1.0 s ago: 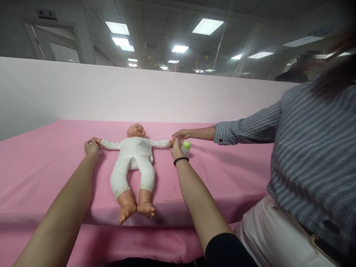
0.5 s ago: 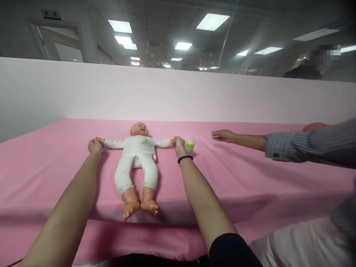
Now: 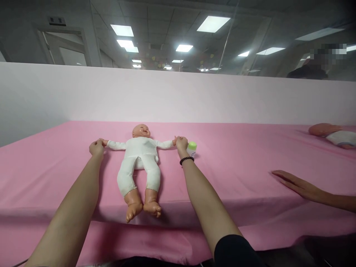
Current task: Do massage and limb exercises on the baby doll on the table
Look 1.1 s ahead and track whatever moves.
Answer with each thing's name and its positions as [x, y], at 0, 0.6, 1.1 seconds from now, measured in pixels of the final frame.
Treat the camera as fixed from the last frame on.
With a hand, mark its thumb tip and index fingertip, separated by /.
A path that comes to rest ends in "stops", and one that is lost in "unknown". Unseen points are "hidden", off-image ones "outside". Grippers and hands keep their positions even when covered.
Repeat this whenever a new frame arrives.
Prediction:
left hand: [101, 141]/[103, 142] [123, 134]/[120, 132] [122, 136]/[119, 136]
right hand: [177, 137]/[177, 139] [162, 131]/[163, 129] [161, 134]/[161, 133]

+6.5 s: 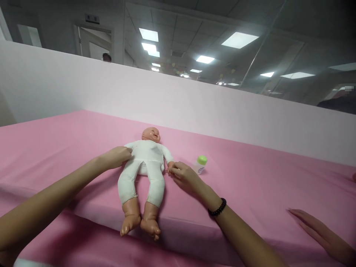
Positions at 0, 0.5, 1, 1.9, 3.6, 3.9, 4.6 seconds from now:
left hand: [123, 160]/[123, 164] [132, 132]/[131, 132] [131, 139]/[126, 139] [118, 157]/[122, 157] [110, 138]/[109, 138] stops
right hand: [171, 172]/[169, 176] [174, 141]/[172, 141] [168, 148]/[171, 147] [171, 165]/[169, 165] unknown

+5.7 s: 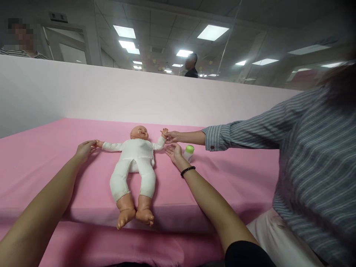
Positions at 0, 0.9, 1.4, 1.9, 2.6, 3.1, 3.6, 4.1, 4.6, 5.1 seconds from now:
right hand: [171, 143]/[171, 144] [162, 133]/[164, 132] [159, 145]/[155, 142] [159, 157]/[158, 155] [159, 157]/[155, 156] [161, 159]/[158, 158] [162, 147]/[161, 148] [163, 151]/[167, 150] [163, 155]/[168, 152] [159, 157]/[154, 160]

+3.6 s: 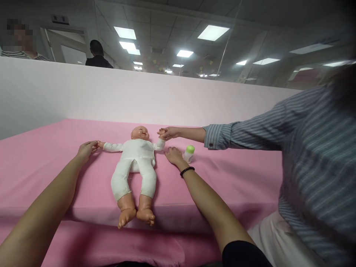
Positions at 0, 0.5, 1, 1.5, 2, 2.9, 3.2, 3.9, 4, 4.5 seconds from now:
right hand: [163, 148]/[163, 149] [165, 151]/[168, 151] [164, 155]/[169, 153] [160, 158]/[155, 160] [164, 156]/[170, 151] [164, 155]/[168, 152] [164, 155]/[168, 154] [168, 151]/[170, 145] [169, 151]/[170, 144] [172, 148]/[172, 146]

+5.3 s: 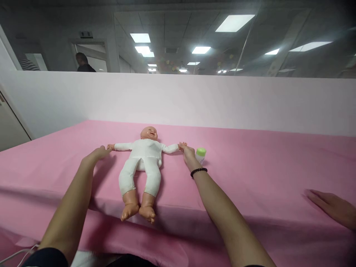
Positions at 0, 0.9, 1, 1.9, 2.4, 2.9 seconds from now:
left hand: [112, 149]/[107, 152] [117, 207]/[114, 210] [109, 202]/[106, 193] [137, 160]/[135, 154] [98, 198]/[96, 193] [104, 180]/[99, 178]
right hand: [179, 145]/[180, 143] [178, 146]/[181, 143] [178, 145]/[181, 142] [153, 151]/[150, 144] unknown

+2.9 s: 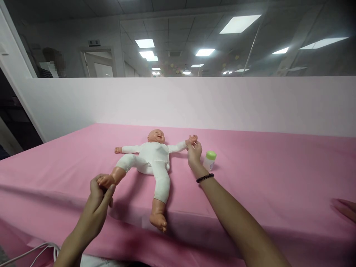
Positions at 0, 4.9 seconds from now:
left hand: [115, 184]/[110, 181] [137, 161]/[133, 158]
right hand: [187, 140]/[190, 136] [162, 152]/[160, 143]

